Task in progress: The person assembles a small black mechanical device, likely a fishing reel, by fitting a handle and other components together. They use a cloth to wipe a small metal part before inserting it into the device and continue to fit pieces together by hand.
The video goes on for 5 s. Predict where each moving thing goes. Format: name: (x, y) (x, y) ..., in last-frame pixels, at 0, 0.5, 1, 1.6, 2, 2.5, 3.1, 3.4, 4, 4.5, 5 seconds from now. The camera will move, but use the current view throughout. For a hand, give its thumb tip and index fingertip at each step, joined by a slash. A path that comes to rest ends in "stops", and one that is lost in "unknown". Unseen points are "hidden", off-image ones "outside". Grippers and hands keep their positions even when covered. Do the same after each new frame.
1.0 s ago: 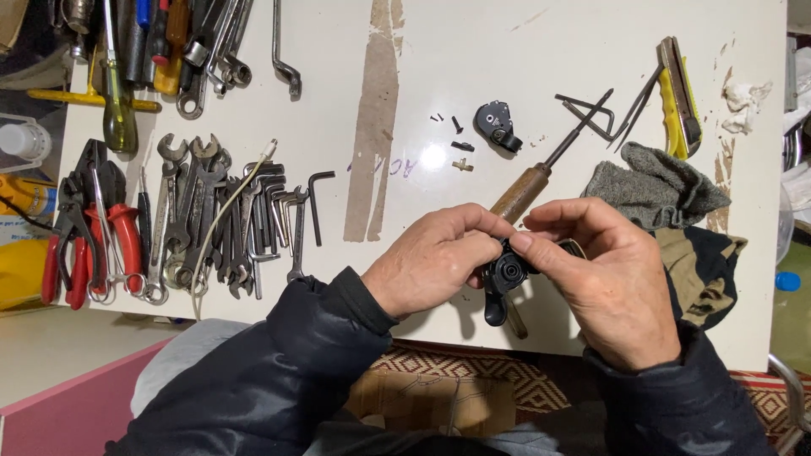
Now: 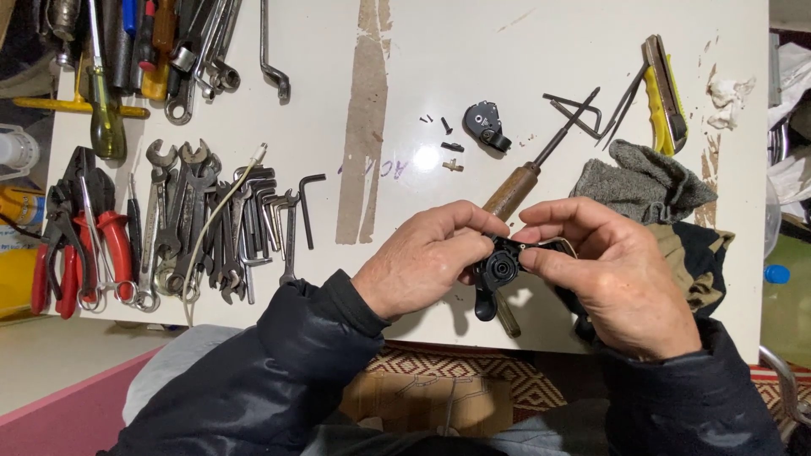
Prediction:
left hand: (488, 242)/(506, 240) (486, 241)/(510, 240) (502, 238)/(510, 241) (494, 245)/(510, 241) (503, 238)/(509, 242) (497, 240)/(510, 243) stops

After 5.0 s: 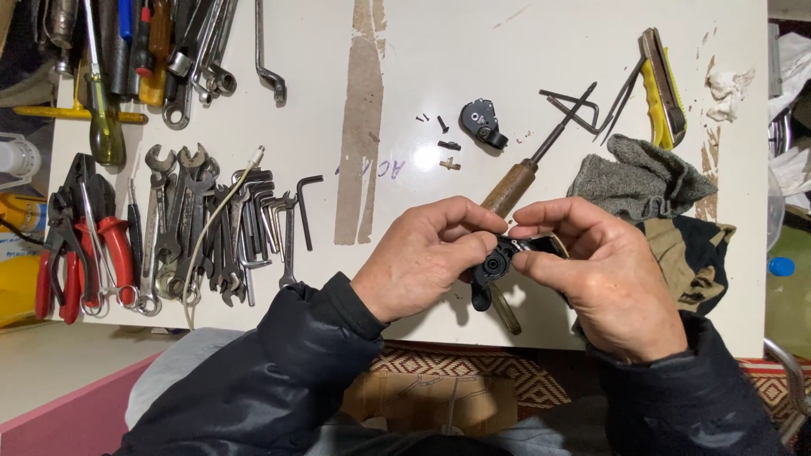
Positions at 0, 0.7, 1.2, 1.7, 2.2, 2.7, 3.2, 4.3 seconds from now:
black lever mechanism with metal plate: (501, 260) (509, 246) (513, 241) (511, 237) (499, 227) (497, 217) (495, 215) (504, 218)
left hand: (491, 240)/(503, 236) (501, 259)/(509, 226) (502, 255)/(509, 218) (498, 251)/(502, 212) (491, 241)/(495, 208) (487, 234)/(486, 203) (485, 232)/(485, 203) (501, 241)/(500, 205)
right hand: (515, 261)/(516, 222) (526, 249)/(536, 217) (531, 257)/(541, 211) (540, 250)/(558, 214) (522, 258)/(523, 235) (504, 273)/(512, 227) (494, 276)/(508, 225) (496, 276)/(516, 223)

